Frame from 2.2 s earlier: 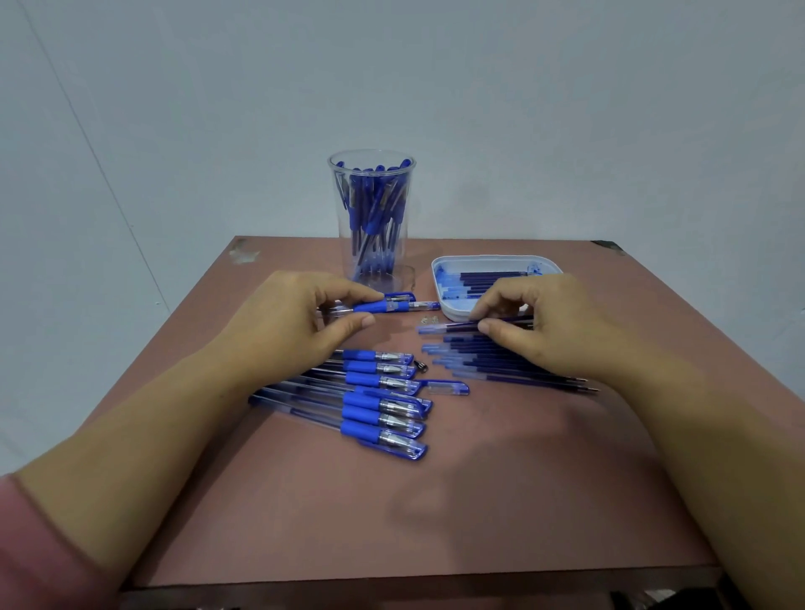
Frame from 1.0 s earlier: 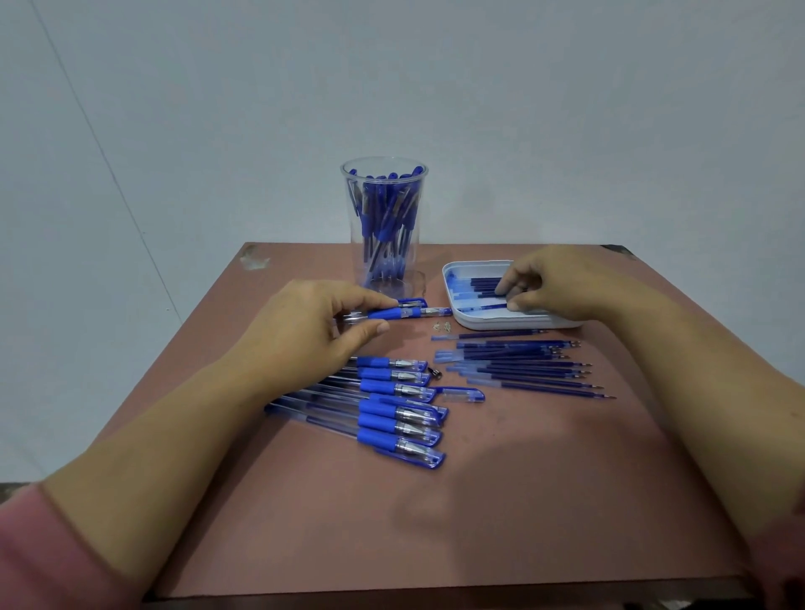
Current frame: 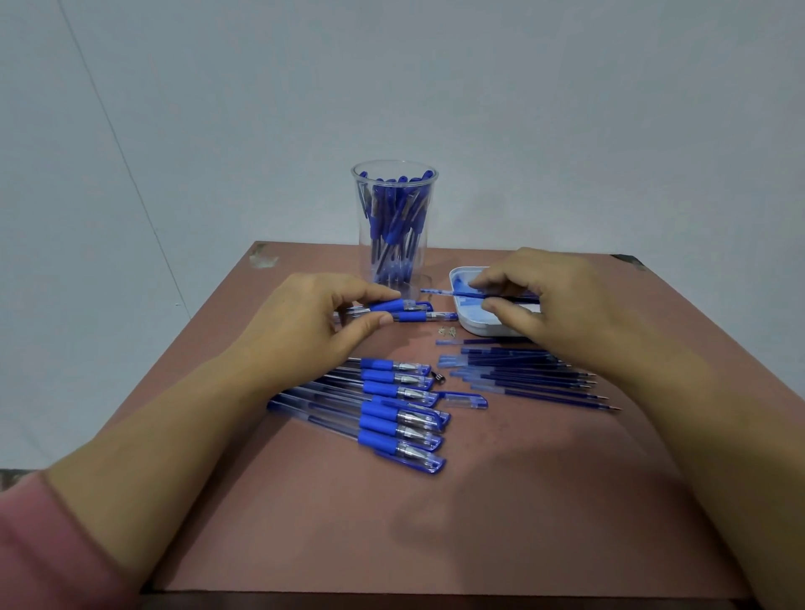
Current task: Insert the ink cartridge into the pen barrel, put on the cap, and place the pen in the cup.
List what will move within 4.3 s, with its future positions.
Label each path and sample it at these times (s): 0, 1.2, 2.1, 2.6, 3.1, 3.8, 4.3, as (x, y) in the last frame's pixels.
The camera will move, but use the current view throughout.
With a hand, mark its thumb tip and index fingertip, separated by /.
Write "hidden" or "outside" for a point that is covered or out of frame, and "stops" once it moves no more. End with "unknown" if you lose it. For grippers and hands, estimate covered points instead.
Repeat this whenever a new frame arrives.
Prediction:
silver pen tip cone: (439, 379) (439, 379) (439, 379) (448, 355) (457, 331) (443, 313) hidden
blue ink cartridge: (478, 294) (471, 318) (387, 310) hidden hidden hidden hidden
left hand: (388, 316)/(399, 290) (399, 332)/(413, 308) (392, 319)/(404, 295) stops
right hand: (488, 300)/(470, 282) (454, 329)/(441, 300) (450, 340)/(442, 322) (425, 380)/(424, 366) (460, 338)/(455, 331) (454, 323)/(441, 319) (457, 322)/(438, 294)

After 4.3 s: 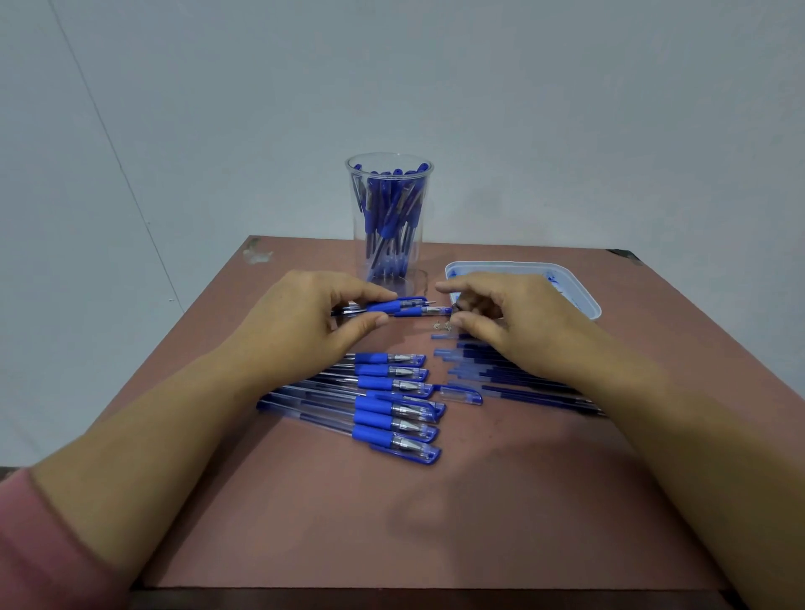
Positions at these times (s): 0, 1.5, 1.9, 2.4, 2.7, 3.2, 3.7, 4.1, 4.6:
clear pen with blue grip: (361, 309) (368, 317) (369, 319) (369, 320) (370, 319) (362, 312) (362, 313) (363, 314) (374, 328)
clear pen cap with blue clip: (459, 394) (459, 394) (459, 394) (459, 394) (459, 394) (459, 394) (451, 364) (467, 313) (436, 325)
left hand: (387, 316)/(401, 291) (398, 325)/(415, 301) (398, 326)/(412, 302) (399, 328)/(416, 303) (401, 327)/(418, 303) (390, 321)/(404, 297) (390, 320)/(404, 296) (392, 323)/(407, 298) (398, 336)/(410, 309)
right hand: (453, 317)/(434, 288) (424, 329)/(418, 294) (429, 322)/(427, 306) (425, 325)/(421, 300) (423, 323)/(422, 310) (452, 374)/(452, 344) (454, 373)/(450, 365) (463, 321)/(463, 310) (431, 329)/(430, 320)

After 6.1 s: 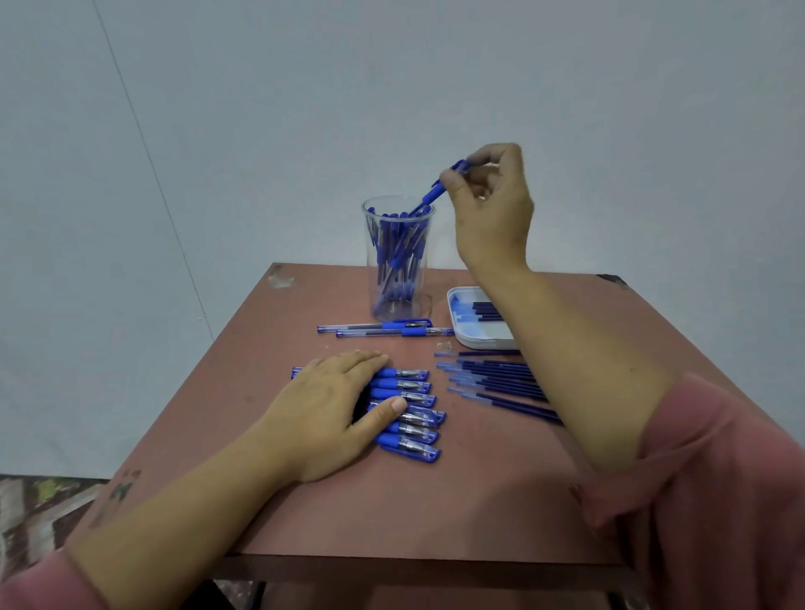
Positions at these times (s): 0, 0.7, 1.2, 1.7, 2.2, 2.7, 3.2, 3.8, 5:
clear pen with blue grip: (387, 332) (387, 332) (385, 334) (403, 327) (399, 340) (379, 332) (373, 342) (380, 347) (381, 348)
clear pen cap with blue clip: (436, 332) hidden hidden (458, 327) (448, 336) (446, 344) (451, 396) (465, 403) (465, 403)
silver pen tip cone: hidden hidden hidden hidden hidden (426, 328) (425, 339) (434, 345) (428, 346)
left hand: (401, 398)/(394, 350) (401, 397)/(393, 351) (401, 396)/(394, 352) (423, 351)/(426, 312) (414, 346)/(429, 329) (401, 339)/(421, 324) (403, 346)/(411, 328) (406, 351)/(422, 331) (408, 355)/(424, 332)
right hand: (451, 173)/(472, 165) (416, 328)/(409, 318) (419, 327)/(413, 316) (445, 337)/(456, 326) (443, 340)/(443, 331) (453, 347)/(452, 340) (454, 408)/(459, 392) (426, 361)/(429, 337) (429, 347)/(427, 341)

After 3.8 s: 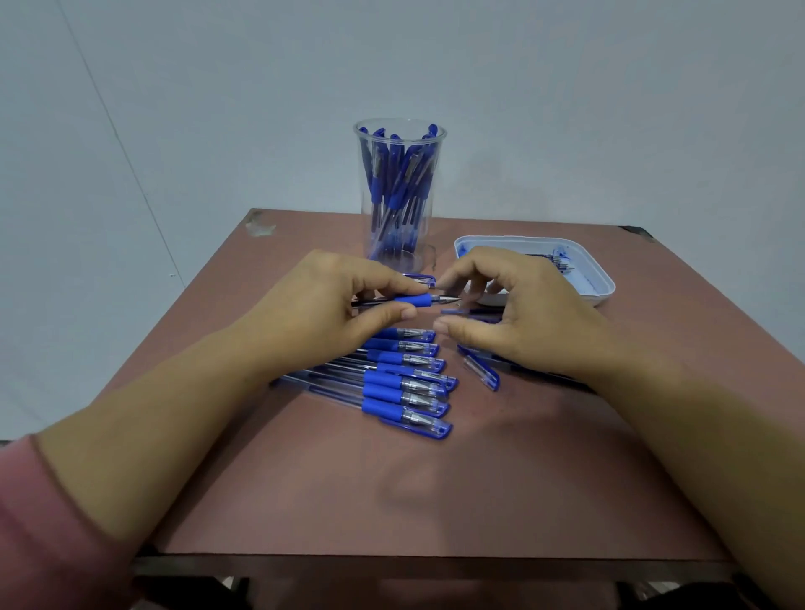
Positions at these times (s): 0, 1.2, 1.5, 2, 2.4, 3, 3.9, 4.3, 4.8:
clear pen with blue grip: (380, 301) (381, 302) (382, 304) (365, 291) (367, 296) stops
silver pen tip cone: (445, 299) (437, 300) (440, 302) (456, 324) (446, 347) stops
blue ink cartridge: hidden hidden hidden hidden (387, 296) (438, 298) (483, 297) (492, 312) (498, 312)
left hand: (410, 307)/(430, 283) (413, 311)/(432, 284) (415, 313)/(431, 286) (395, 298)/(408, 275) (397, 305)/(411, 281) (406, 309)/(421, 287) (400, 306)/(417, 284) stops
right hand: (435, 319)/(438, 290) (439, 302)/(436, 296) (439, 298)/(438, 308) (460, 321)/(444, 318) (450, 338)/(426, 328) (461, 307)/(455, 288) (475, 300)/(464, 298) (496, 324)/(491, 323) (514, 269)/(495, 257)

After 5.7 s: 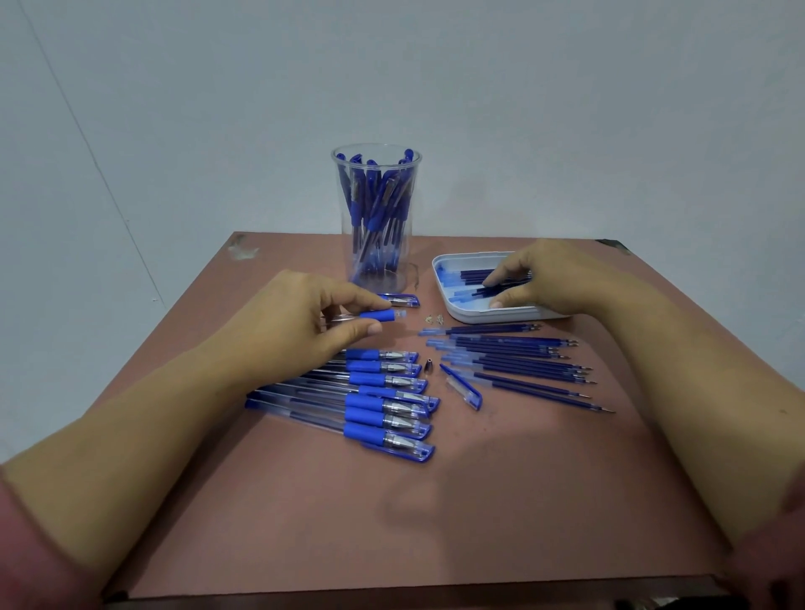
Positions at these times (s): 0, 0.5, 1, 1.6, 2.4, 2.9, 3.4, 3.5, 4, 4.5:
silver pen tip cone: (429, 367) (429, 367) (429, 367) (429, 367) (429, 367) (429, 367) (429, 367) (429, 367) (429, 367) (443, 303)
blue ink cartridge: (493, 291) (489, 292) (498, 269) (461, 300) (452, 307) (436, 313) (395, 313) (388, 311) hidden hidden
right hand: (493, 301)/(482, 284) (484, 293)/(482, 289) (480, 273)/(483, 275) (455, 306)/(454, 302) (447, 310)/(446, 307) (437, 322)/(431, 313) (427, 327)/(413, 303) (433, 318)/(424, 296) (431, 354)/(428, 332) (440, 309)/(441, 303)

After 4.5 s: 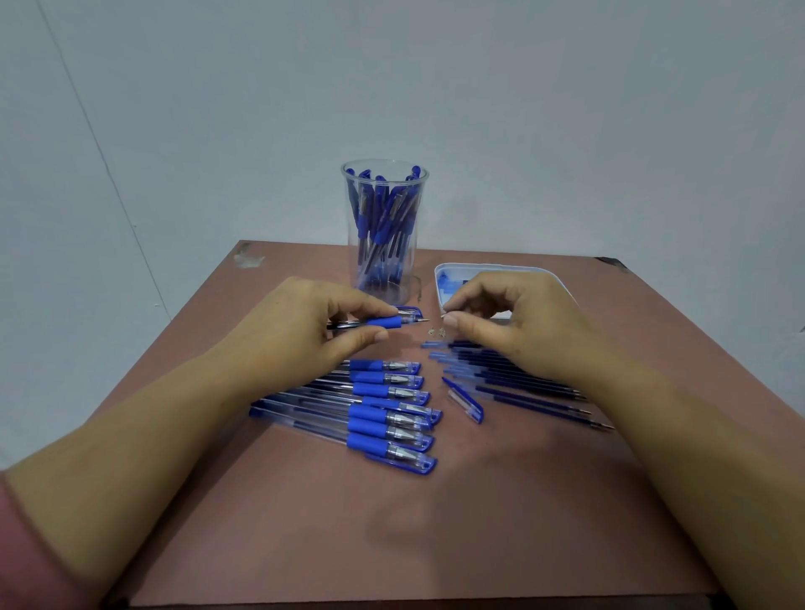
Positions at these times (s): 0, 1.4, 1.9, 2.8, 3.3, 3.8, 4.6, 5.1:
clear pen with blue grip: (357, 323) (365, 328) (367, 329) (364, 325) (358, 323) (358, 321) (373, 334) (379, 328)
clear pen cap with blue clip: (464, 400) (464, 400) (464, 400) (464, 400) (457, 396) (458, 394) (442, 333) (439, 321)
silver pen tip cone: (447, 316) (421, 325) (425, 328) (425, 321) (421, 318) (420, 317) hidden hidden
left hand: (388, 332)/(403, 306) (400, 337)/(417, 312) (395, 339)/(410, 312) (391, 334)/(406, 307) (388, 333)/(401, 305) (388, 331)/(402, 303) (400, 345)/(417, 320) (406, 337)/(415, 313)
right hand: (444, 322)/(446, 316) (422, 328)/(413, 315) (423, 335)/(421, 321) (429, 352)/(436, 301) (447, 407)/(467, 396) (447, 405)/(459, 391) (433, 344)/(434, 329) (426, 329)/(421, 316)

